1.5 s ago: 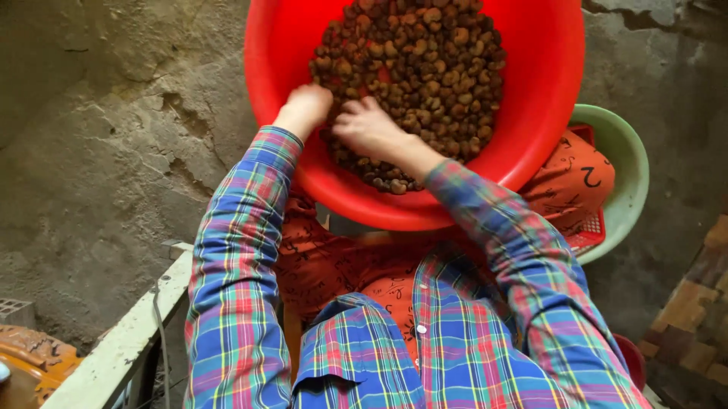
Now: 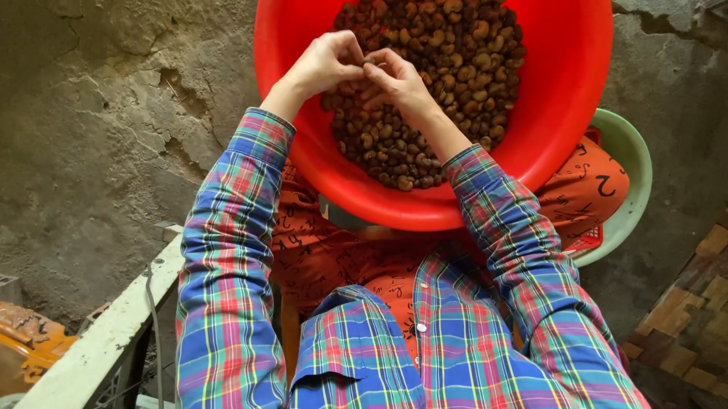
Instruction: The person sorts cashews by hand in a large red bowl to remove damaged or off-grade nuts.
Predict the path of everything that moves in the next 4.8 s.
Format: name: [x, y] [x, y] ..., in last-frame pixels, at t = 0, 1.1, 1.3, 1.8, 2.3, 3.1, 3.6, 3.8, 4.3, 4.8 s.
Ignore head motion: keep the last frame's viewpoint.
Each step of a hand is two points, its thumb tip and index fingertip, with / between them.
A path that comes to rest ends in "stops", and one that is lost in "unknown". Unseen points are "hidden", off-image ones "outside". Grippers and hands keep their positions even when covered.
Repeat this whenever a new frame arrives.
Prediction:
left hand: [360, 74]/[358, 64] [336, 108]/[334, 108] [350, 155]/[353, 130] [340, 71]/[345, 70] [331, 57]/[341, 43] [326, 48]/[342, 40] [328, 41]/[341, 30] [332, 49]/[345, 36] [333, 74]/[349, 62] [336, 119]/[340, 107]
right hand: [368, 67]/[362, 63] [376, 82]/[373, 77] [415, 32]/[404, 39] [383, 138]/[376, 143] [345, 140]/[351, 140] [344, 117]/[339, 116] [337, 106]/[339, 105] [339, 110]/[340, 103] [415, 117]/[415, 114] [409, 90]/[411, 88]

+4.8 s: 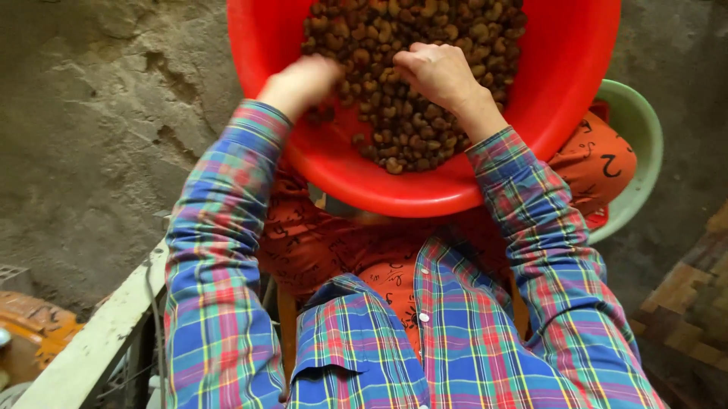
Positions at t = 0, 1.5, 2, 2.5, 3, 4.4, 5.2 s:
left hand: [328, 99]/[331, 85] outside/[339, 16] [340, 47]/[354, 26] [354, 60]/outside [316, 46]/[321, 9] [326, 68]/[328, 71] [336, 117]/[339, 112]
right hand: [403, 65]/[405, 63] [355, 93]/[357, 89] [661, 164]/[679, 153] [358, 67]/[345, 37] [330, 114]/[327, 108] [355, 117]/[353, 112] [366, 134]/[372, 135]

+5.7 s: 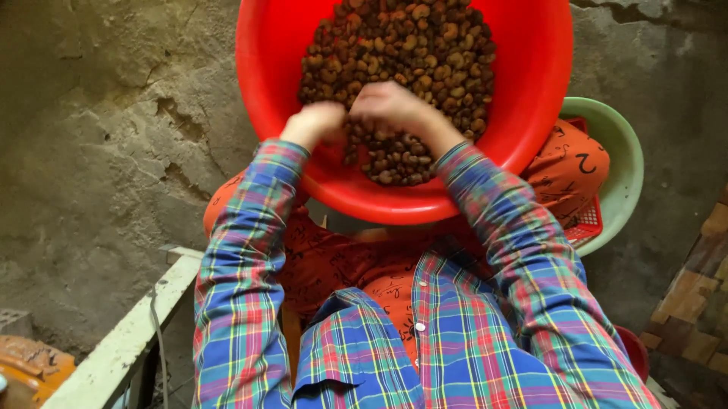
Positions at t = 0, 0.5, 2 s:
handful of dark cashews: hidden [385, 107] [327, 91]
left hand: [338, 141]/[332, 137] [385, 75]/[387, 64] [326, 80]/[330, 77]
right hand: [361, 108]/[360, 114] [392, 45]/[370, 78] [395, 71]/[396, 69]

